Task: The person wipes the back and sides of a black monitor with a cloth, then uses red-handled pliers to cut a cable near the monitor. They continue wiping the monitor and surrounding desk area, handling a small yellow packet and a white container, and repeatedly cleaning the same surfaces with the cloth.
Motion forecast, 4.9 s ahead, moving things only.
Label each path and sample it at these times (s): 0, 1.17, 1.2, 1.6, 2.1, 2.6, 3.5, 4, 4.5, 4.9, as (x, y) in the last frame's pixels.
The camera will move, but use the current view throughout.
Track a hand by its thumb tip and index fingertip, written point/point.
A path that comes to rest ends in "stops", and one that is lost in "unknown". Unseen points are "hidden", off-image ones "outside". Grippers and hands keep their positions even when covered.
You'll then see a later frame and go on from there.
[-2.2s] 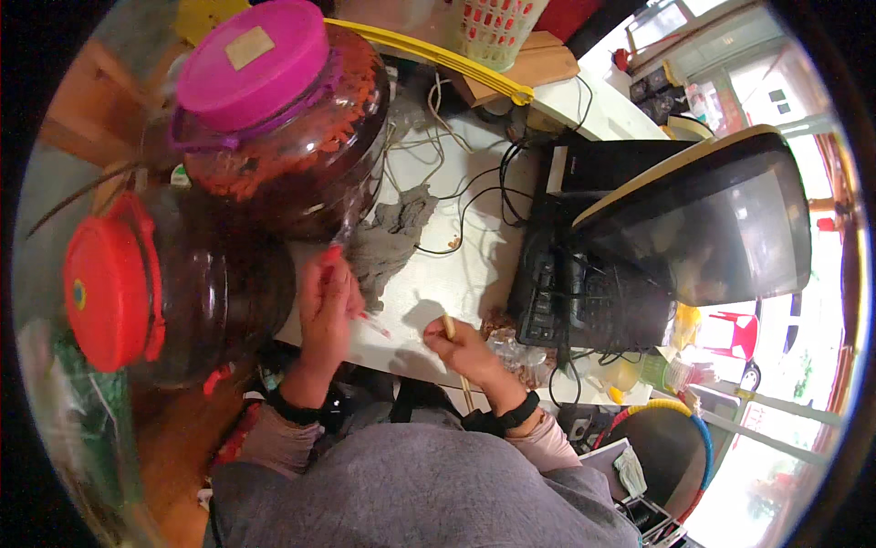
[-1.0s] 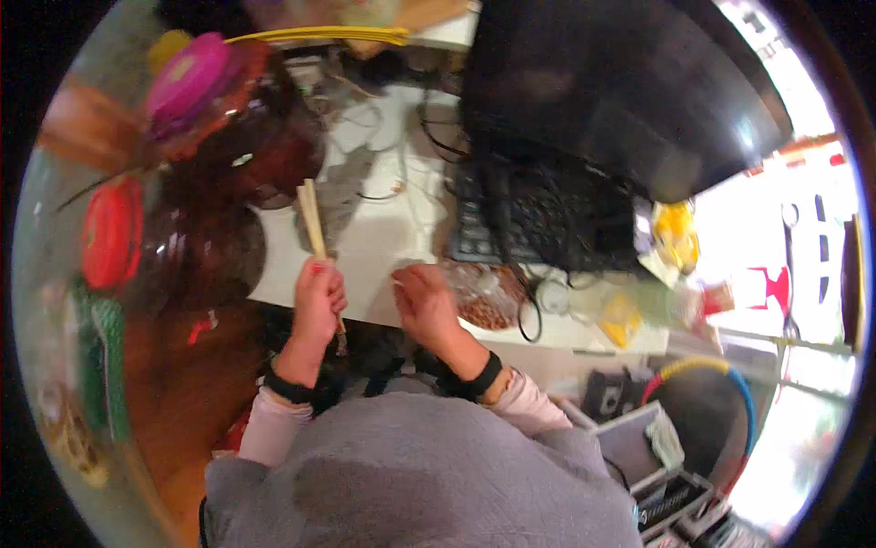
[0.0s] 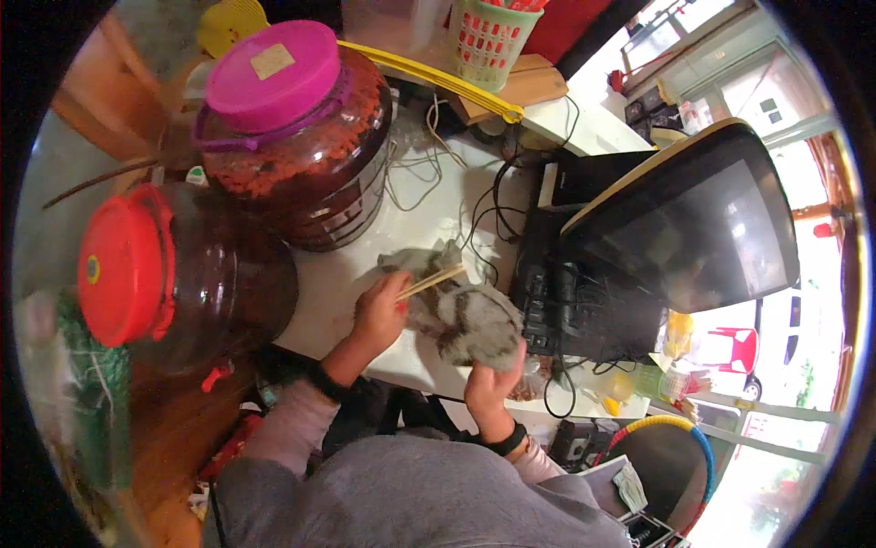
pair of wooden chopsticks: (427, 282) (491, 205) (491, 204) (485, 185) (530, 210) (555, 246) (505, 209) (482, 247) (490, 265) (515, 294)
red and clear chopstick wrapper: (402, 290) (475, 234) (475, 234) (467, 223) (494, 238) (518, 277) (477, 239) (448, 259) (440, 288) (443, 253)
grey cleaning cloth: (458, 310) (482, 380) (481, 376) (458, 356) (449, 321) (476, 260) (481, 210) (481, 233) stops
bunch of black cables: (493, 216) (493, 225) (493, 224) (491, 218) (502, 221) (503, 224) (500, 227) (503, 196) stops
left hand: (400, 296)/(404, 274) (493, 248)/(487, 242) (497, 246)/(490, 241) (487, 232)/(482, 225) (502, 255)/(512, 245) (520, 286)/(519, 278) (493, 248)/(497, 251) (464, 260)/(479, 269) (444, 255)/(463, 253) (460, 250)/(470, 257)
right hand: (473, 353)/(496, 323) (493, 402)/(501, 380) (491, 398)/(496, 377) (474, 364)/(497, 338) (451, 332)/(462, 303) (457, 278)/(474, 264) (445, 279)/(454, 262) (452, 291)/(452, 285) (469, 306)/(464, 299) (494, 340)/(488, 332)

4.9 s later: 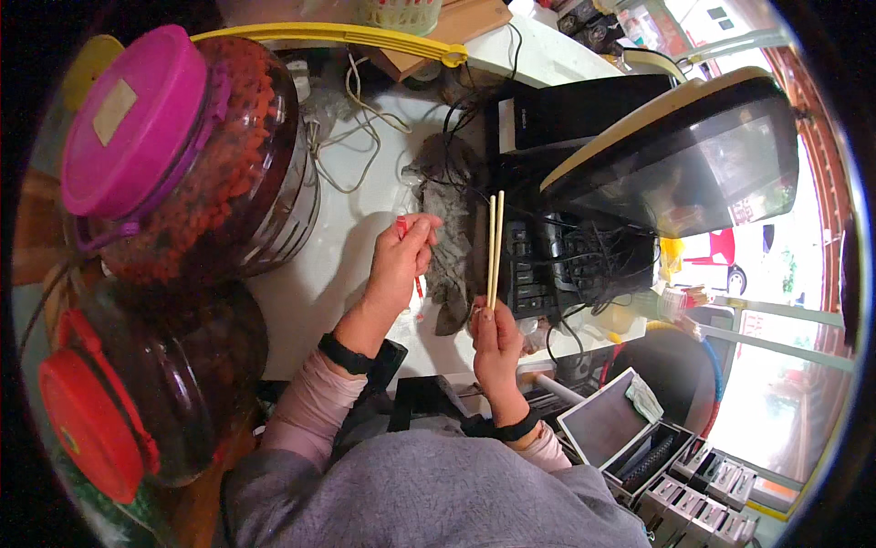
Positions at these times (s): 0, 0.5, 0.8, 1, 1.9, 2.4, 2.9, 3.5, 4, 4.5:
pair of wooden chopsticks: (494, 256) (457, 283) (452, 236) hidden hidden hidden (446, 219) (448, 211) (450, 204) (448, 262)
red and clear chopstick wrapper: (404, 230) (437, 189) (447, 177) (448, 183) (448, 187) (444, 162) (434, 161) (435, 161) (431, 151) (431, 142)
grey cleaning cloth: (448, 230) (448, 230) (450, 166) (447, 162) (445, 153) (448, 126) (442, 136) (444, 128) (458, 143) (454, 206)
bunch of black cables: (458, 153) (462, 186) (474, 187) (473, 190) (468, 186) (458, 168) (459, 171) (456, 167) (456, 162) (456, 147)
left hand: (422, 223)/(435, 227) (465, 185)/(465, 183) (475, 192)/(474, 184) (478, 202)/(475, 189) (468, 206)/(471, 189) (462, 190)/(466, 167) (461, 186)/(464, 169) (458, 186)/(464, 167) (456, 178)/(462, 164) (457, 162)/(465, 154)
right hand: (484, 312)/(475, 303) (456, 326)/(447, 331) (444, 248)/(439, 254) (443, 249)/(439, 258) (457, 212)/(439, 203) (435, 209)/(436, 187) (433, 235)/(428, 237) (450, 203)/(442, 206) (443, 217)/(440, 218) (434, 311)/(423, 321)

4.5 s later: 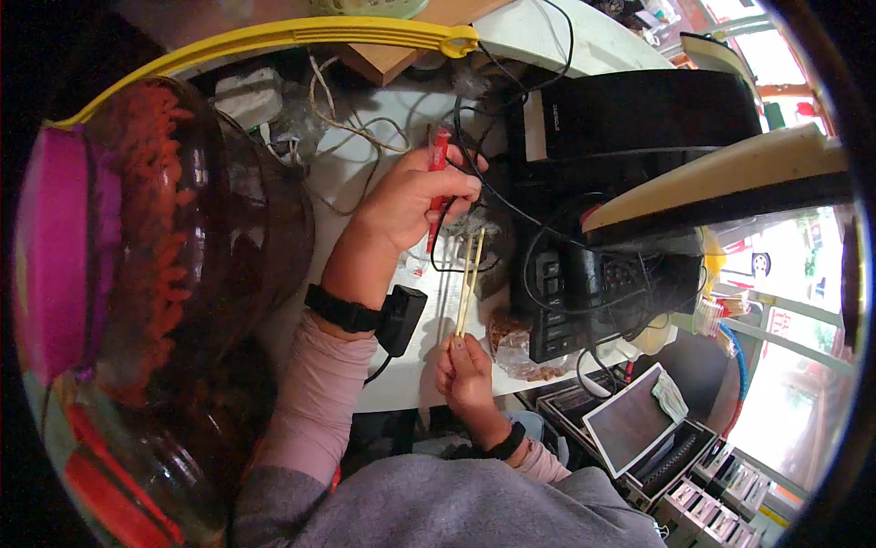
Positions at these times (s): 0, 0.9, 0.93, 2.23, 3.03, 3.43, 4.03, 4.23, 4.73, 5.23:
pair of wooden chopsticks: (468, 285) (469, 232) (468, 226) hidden hidden (482, 233) (473, 281) (462, 277) (436, 268) (434, 255)
red and clear chopstick wrapper: (439, 153) (465, 153) (467, 153) (453, 188) (443, 175) (447, 155) (447, 147) (449, 145) (449, 142) (471, 154)
grey cleaning cloth: (472, 226) (482, 236) (484, 230) (477, 151) (452, 203) (471, 225) (459, 245) (476, 221) (466, 233) (457, 123)
bunch of black cables: (471, 164) (506, 160) (507, 161) (479, 172) (479, 173) (481, 167) (479, 167) (482, 167) (474, 162) (490, 176)
left hand: (473, 179)/(484, 165) (496, 145)/(496, 129) (497, 145)/(497, 130) (480, 187)/(486, 163) (476, 179)/(485, 161) (483, 176)/(489, 156) (479, 171)/(485, 154) (482, 172)/(487, 155) (481, 172)/(485, 154) (486, 180)/(483, 167)
right hand: (454, 341)/(442, 351) (463, 255)/(459, 259) (463, 247)/(459, 252) (477, 212)/(461, 195) (419, 263)/(418, 264) (458, 258)/(449, 266) (461, 310)/(452, 319) (458, 258)/(455, 254) (433, 283)/(424, 289) (453, 207)/(447, 194)

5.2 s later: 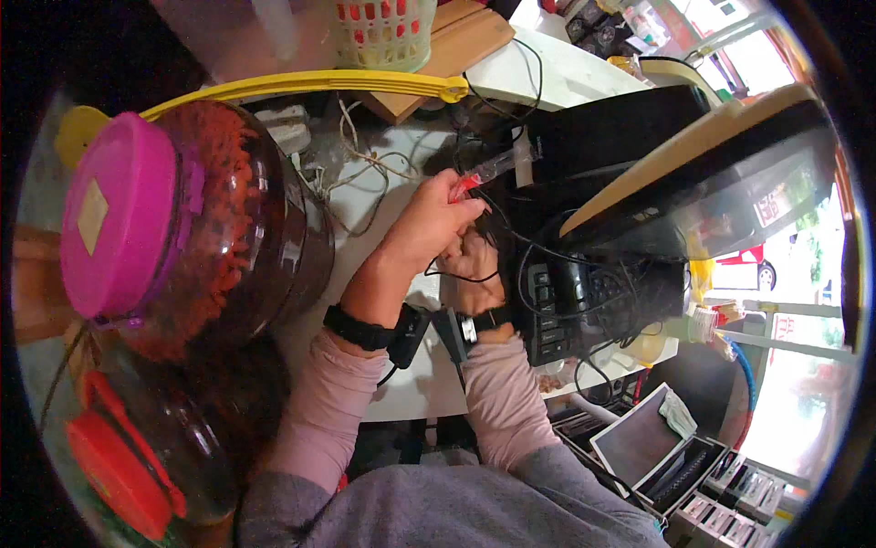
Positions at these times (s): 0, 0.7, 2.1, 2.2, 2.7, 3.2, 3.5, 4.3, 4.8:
pair of wooden chopsticks: (440, 275) (437, 256) (440, 214) (423, 233) (441, 340) (475, 344) (458, 311) (436, 287) (497, 225)
red and clear chopstick wrapper: (468, 182) (458, 167) (534, 208) (529, 211) (481, 202) (421, 219) (348, 315) (351, 367) (373, 288)
grey cleaning cloth: (458, 158) (452, 247) (403, 229) (392, 238) (382, 266) (382, 266) (382, 266) (382, 266) (400, 266)
bunch of black cables: (485, 200) (481, 193) (503, 193) (499, 196) (483, 197) (463, 217) (472, 201) stops
left hand: (481, 203)/(479, 193) (469, 193)/(470, 189) (521, 223)/(497, 200) (519, 223)/(495, 201) (489, 210)/(488, 216) (429, 211)/(438, 218) (365, 303)/(367, 303) (355, 363)/(348, 359) (382, 289)/(386, 283)
right hand: (456, 233)/(451, 222) (432, 303)/(428, 312) (447, 241)/(443, 235) (441, 260)/(436, 251) (442, 349)/(438, 362) (496, 388)/(493, 394) (466, 355)/(465, 365) (444, 341)/(445, 353) (466, 265)/(462, 277)

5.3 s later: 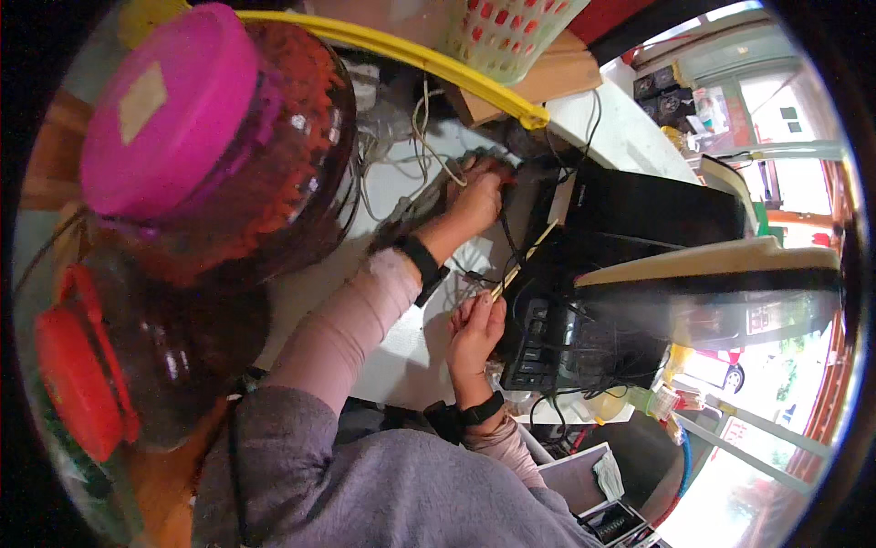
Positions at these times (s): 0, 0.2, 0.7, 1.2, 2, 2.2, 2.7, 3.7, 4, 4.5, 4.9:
pair of wooden chopsticks: (524, 259) (525, 261) (512, 255) (503, 252) (522, 257) (523, 257) (522, 258) (520, 256) (518, 256) stops
red and clear chopstick wrapper: (506, 178) (515, 165) (512, 153) hidden hidden hidden (532, 139) (510, 141) (542, 140) (550, 135) (523, 136)
grey cleaning cloth: (427, 205) (437, 184) (423, 186) (425, 180) (469, 236) stops
round container with tan packet: hidden hidden (539, 135) (539, 135) (539, 135) (539, 135) (539, 135) (539, 135) (553, 134) (553, 127) (525, 121)
left hand: (499, 190)/(510, 174) (500, 188)/(517, 177) (498, 178)/(504, 162) (493, 168)/(487, 147) (481, 178)/(488, 172) (505, 150)/(505, 143) (525, 130)/(515, 124) (507, 145)/(491, 133) (549, 157)/(522, 130) (556, 142)/(535, 123) (529, 139)/(501, 108)

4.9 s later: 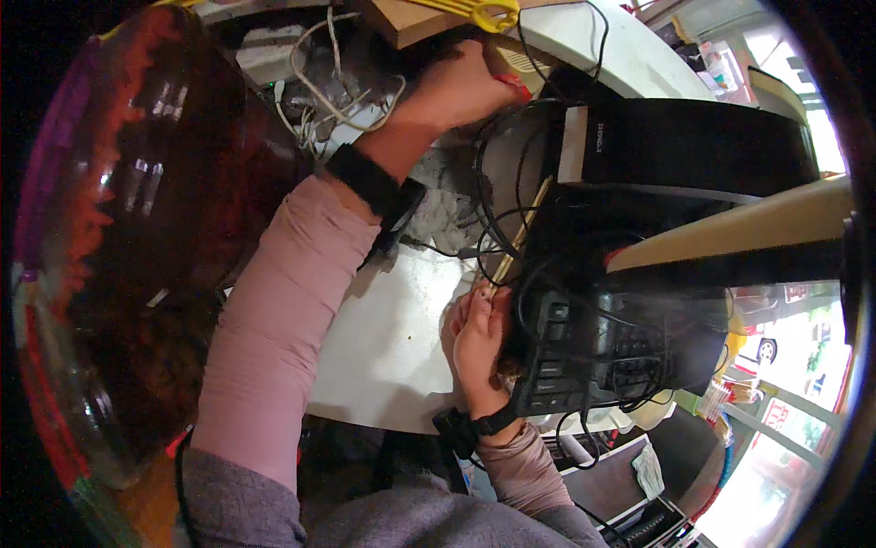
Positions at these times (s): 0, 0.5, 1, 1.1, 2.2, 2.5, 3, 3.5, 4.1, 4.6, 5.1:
red and clear chopstick wrapper: (512, 82) (436, 59) (424, 86) (438, 128) (540, 66) hidden hidden hidden hidden hidden hidden
grey cleaning cloth: (443, 201) (443, 201) (443, 201) (443, 201) (478, 103) (482, 90) (478, 88) (474, 86) (469, 84) (475, 97) (445, 144)
round container with tan packet: (512, 66) (424, 83) (416, 70) (404, 69) stops
left hand: (519, 83)/(479, 54) (443, 69)/(417, 46) (423, 86)/(380, 51) (420, 139)/(398, 103) (552, 98)/(553, 85) (567, 96)/(567, 85) (566, 96)/(565, 86) (554, 83)/(554, 74) (551, 88)/(550, 80) (553, 107)/(551, 98) (525, 160)/(529, 143)
right hand: (482, 289)/(473, 290) (481, 287)/(473, 291) (485, 280)/(474, 289) (482, 281)/(474, 291) (484, 285)/(479, 295) (482, 289)/(478, 297) (494, 287)/(484, 298) (482, 289)/(478, 299) (477, 283)/(477, 296) (486, 303)/(483, 307) (484, 296)/(480, 308)

